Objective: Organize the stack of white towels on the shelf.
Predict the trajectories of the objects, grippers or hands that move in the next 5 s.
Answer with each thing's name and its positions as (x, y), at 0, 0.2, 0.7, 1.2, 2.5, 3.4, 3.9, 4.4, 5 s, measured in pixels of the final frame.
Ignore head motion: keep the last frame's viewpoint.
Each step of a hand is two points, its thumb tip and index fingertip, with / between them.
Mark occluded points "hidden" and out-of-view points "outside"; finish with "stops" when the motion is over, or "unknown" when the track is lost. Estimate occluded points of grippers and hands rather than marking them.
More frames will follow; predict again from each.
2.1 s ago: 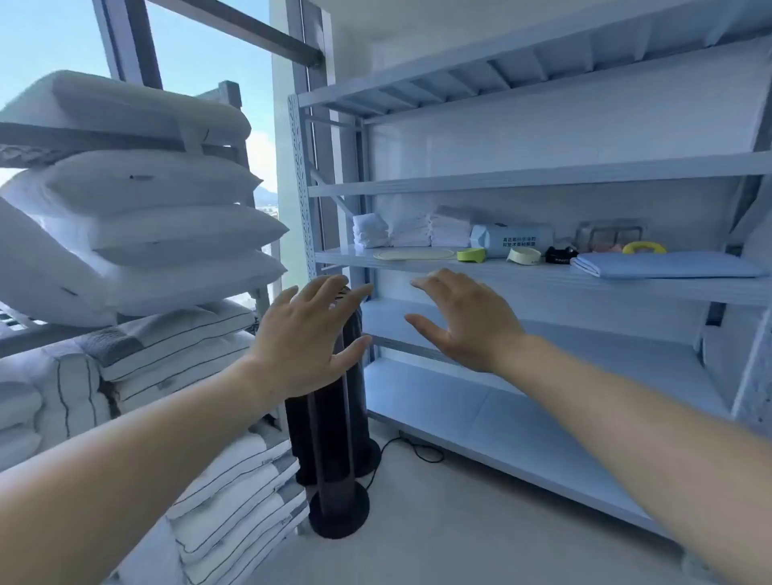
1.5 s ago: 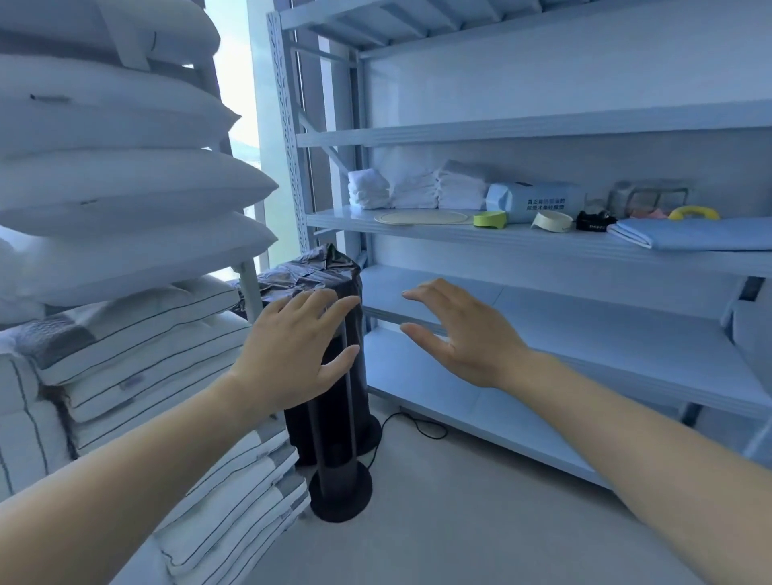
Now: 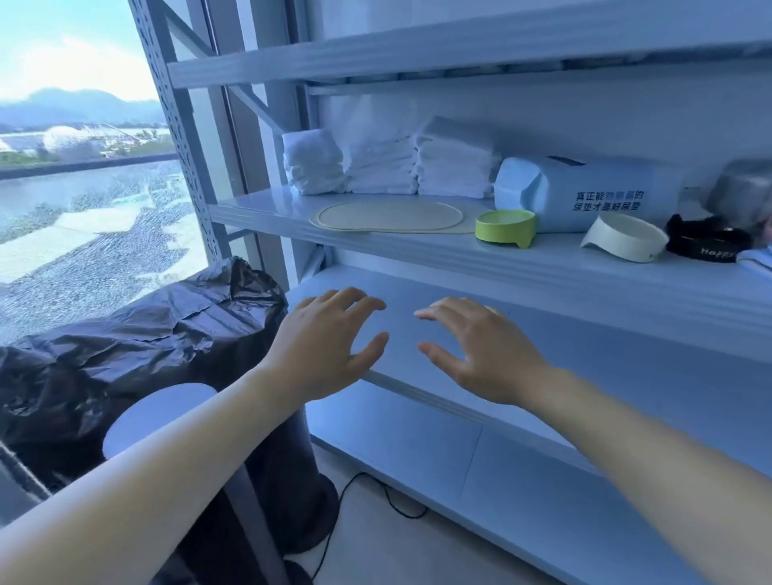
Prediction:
left hand: (387, 332)/(380, 308) (355, 275)/(351, 264) (333, 238)/(329, 234) (338, 190)/(334, 189) (322, 192)/(321, 191) (309, 167)/(307, 154) (311, 174)/(305, 156) stops
right hand: (422, 343)/(416, 316) (383, 277)/(382, 260) (357, 233)/(357, 223) (360, 186)/(359, 179) (338, 192)/(338, 190) (327, 168)/(329, 159) (324, 170)/(324, 151) (321, 174)/(322, 155) (318, 175)/(320, 154)

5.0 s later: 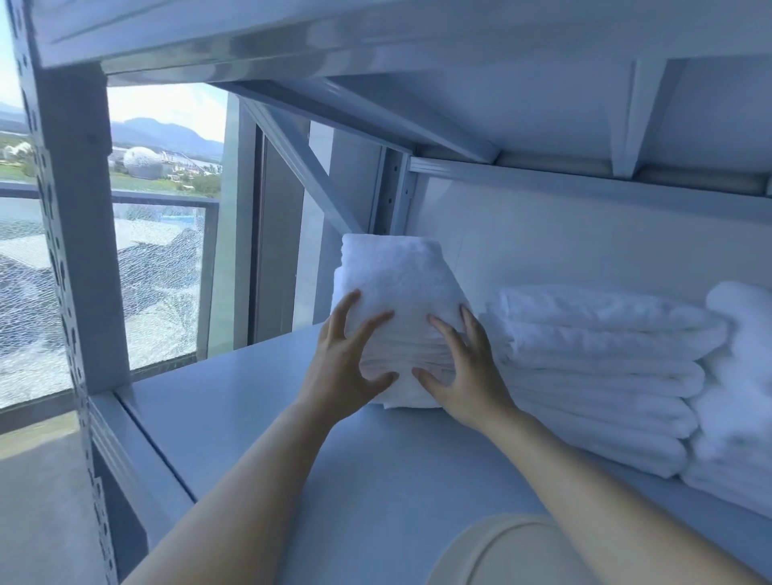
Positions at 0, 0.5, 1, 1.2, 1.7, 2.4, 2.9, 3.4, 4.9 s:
stack of white towels: (399, 317) (383, 318) (386, 319) (385, 322) (372, 322) (370, 322) (367, 318) (365, 316) (352, 312)
left hand: (394, 373)/(391, 313) (341, 354)/(359, 299) (375, 389)/(376, 308) (370, 388)/(376, 307) (336, 366)/(348, 299) (393, 392)/(377, 303) (375, 382)/(358, 296) (384, 389)/(353, 294) (499, 398)/(484, 354)
right hand: (413, 366)/(428, 314) (398, 374)/(414, 318) (415, 383)/(433, 327) (418, 385)/(432, 329) (415, 392)/(430, 337) (423, 385)/(437, 342) (426, 385)/(437, 342) (425, 384)/(435, 343) (570, 385)/(578, 332)

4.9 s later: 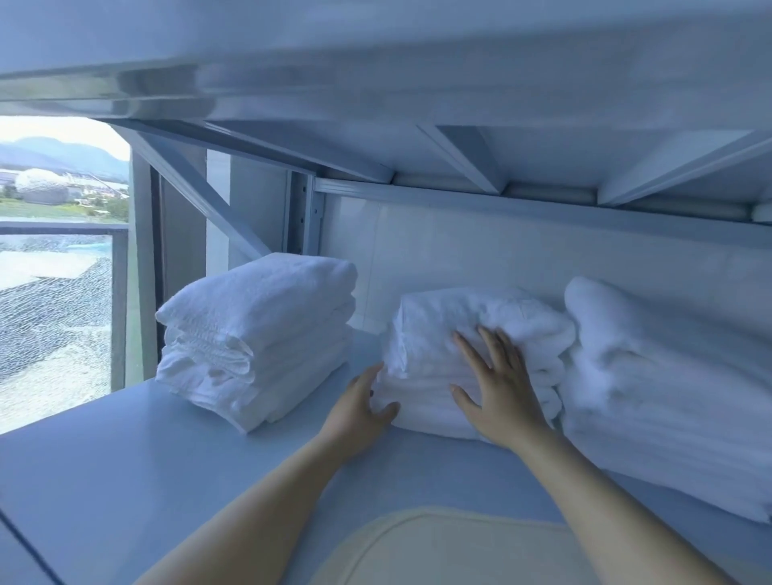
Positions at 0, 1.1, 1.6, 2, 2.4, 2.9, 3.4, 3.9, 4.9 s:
stack of white towels: (470, 362) (480, 387) (497, 403) (477, 395) (454, 392) (426, 386) (425, 385) (422, 385) (417, 383)
left hand: (397, 403)/(384, 363) (405, 490)/(411, 435) (411, 488)/(400, 428) (369, 387)/(352, 370) (362, 376)/(353, 359) (361, 386)/(353, 381) (379, 410)/(358, 359) (376, 414)/(358, 367) (364, 433)/(350, 371)
right hand: (454, 382)/(459, 333) (487, 414)/(486, 364) (489, 437)/(495, 379) (491, 437)/(498, 384) (464, 433)/(490, 375) (446, 422)/(475, 361) (458, 449)/(494, 386) (455, 448)/(487, 389) (448, 484)/(478, 395)

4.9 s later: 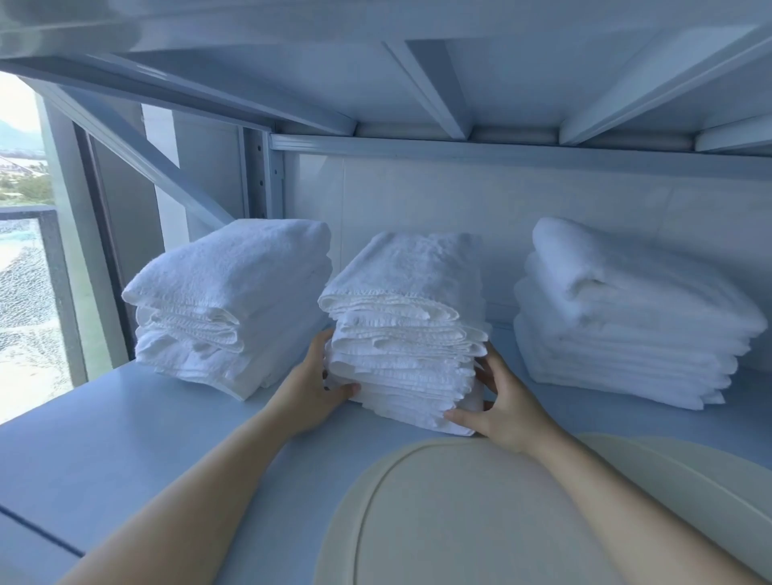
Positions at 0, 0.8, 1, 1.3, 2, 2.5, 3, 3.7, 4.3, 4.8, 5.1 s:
stack of white towels: (405, 330) (389, 323) stops
stack of white towels: (636, 317) (636, 317) (636, 317) (636, 317) (636, 317) (636, 317) (632, 313) (613, 316) (625, 320) (626, 324) (640, 329)
left hand: (360, 384)/(338, 329) (345, 363)/(333, 306) (348, 363)/(342, 311) (339, 359)/(342, 313) (411, 333)/(422, 281) (620, 331)/(639, 283) (606, 335)/(656, 280) (546, 332)/(590, 283) (638, 354)/(658, 294) (668, 375)/(658, 299) (685, 397)/(668, 300)
right hand: (443, 416)/(462, 334) (424, 389)/(459, 318) (422, 390)/(454, 319) (425, 385)/(450, 323) (607, 327)/(614, 289) (726, 335)/(741, 296) (701, 342)/(716, 293) (721, 348)/(730, 289) (729, 370)/(717, 309) (727, 377)/(696, 313) (771, 361)/(752, 316)

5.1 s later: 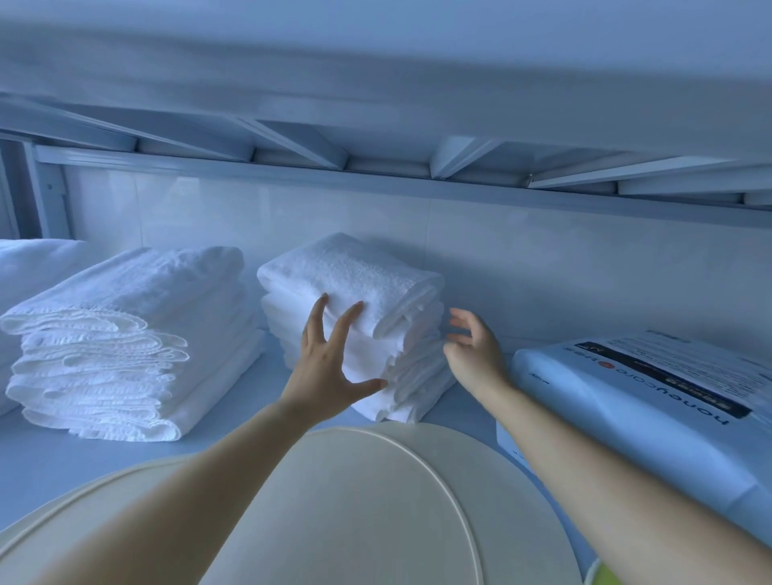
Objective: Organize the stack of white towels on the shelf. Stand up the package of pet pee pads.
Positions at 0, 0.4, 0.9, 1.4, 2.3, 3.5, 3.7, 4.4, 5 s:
stack of white towels: (358, 328) (364, 329) (369, 329) (363, 329) (327, 331) (312, 330) stops
left hand: (387, 384)/(366, 301) (407, 381)/(354, 301) (382, 377)/(357, 293) (362, 377)/(317, 293) (285, 377)/(252, 285) (296, 446)/(288, 389) (322, 476)/(311, 424) (444, 536)/(437, 482) outside
right hand: (451, 345)/(444, 310) (411, 305)/(415, 275) (414, 315)/(419, 287) (399, 328)/(399, 268) (356, 342)/(357, 284) (340, 413)/(333, 381) (358, 432)/(350, 398) (480, 479)/(472, 454) outside

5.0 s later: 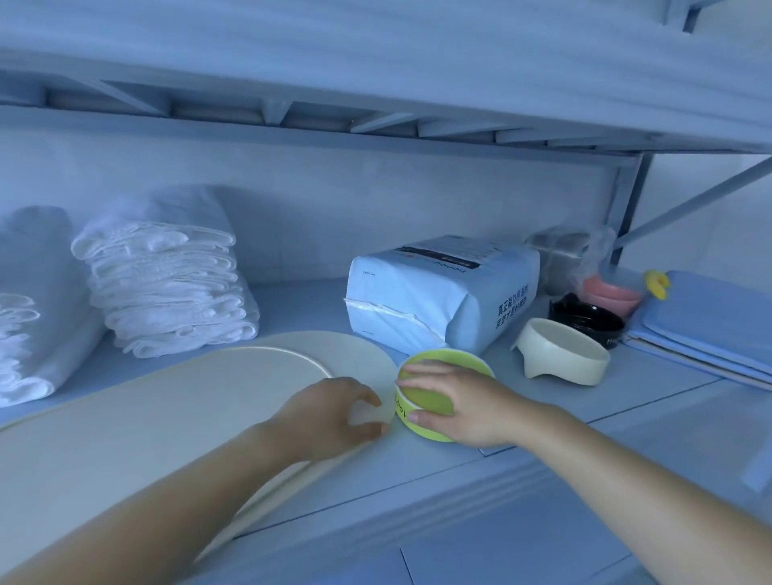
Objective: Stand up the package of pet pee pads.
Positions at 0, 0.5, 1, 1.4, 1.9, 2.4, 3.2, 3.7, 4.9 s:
small beige oval rimmed mat: (139, 440) (139, 440) (139, 440) (139, 440) (149, 461) (149, 463) (160, 444) (136, 469) (149, 459)
left hand: (386, 423)/(382, 397) (379, 408)/(379, 412) (359, 451)/(358, 430) (277, 540)/(244, 500) (241, 497)/(227, 500) (231, 517)/(235, 501) outside/(55, 581) outside (75, 457)/(101, 425)
right hand: (406, 411)/(391, 377) (463, 415)/(441, 388) (416, 428)/(394, 396) (318, 476)/(299, 441) (296, 479)/(290, 455) (311, 457)/(304, 462) (318, 454)/(307, 452) (276, 515)/(273, 507) (225, 430)/(232, 410)

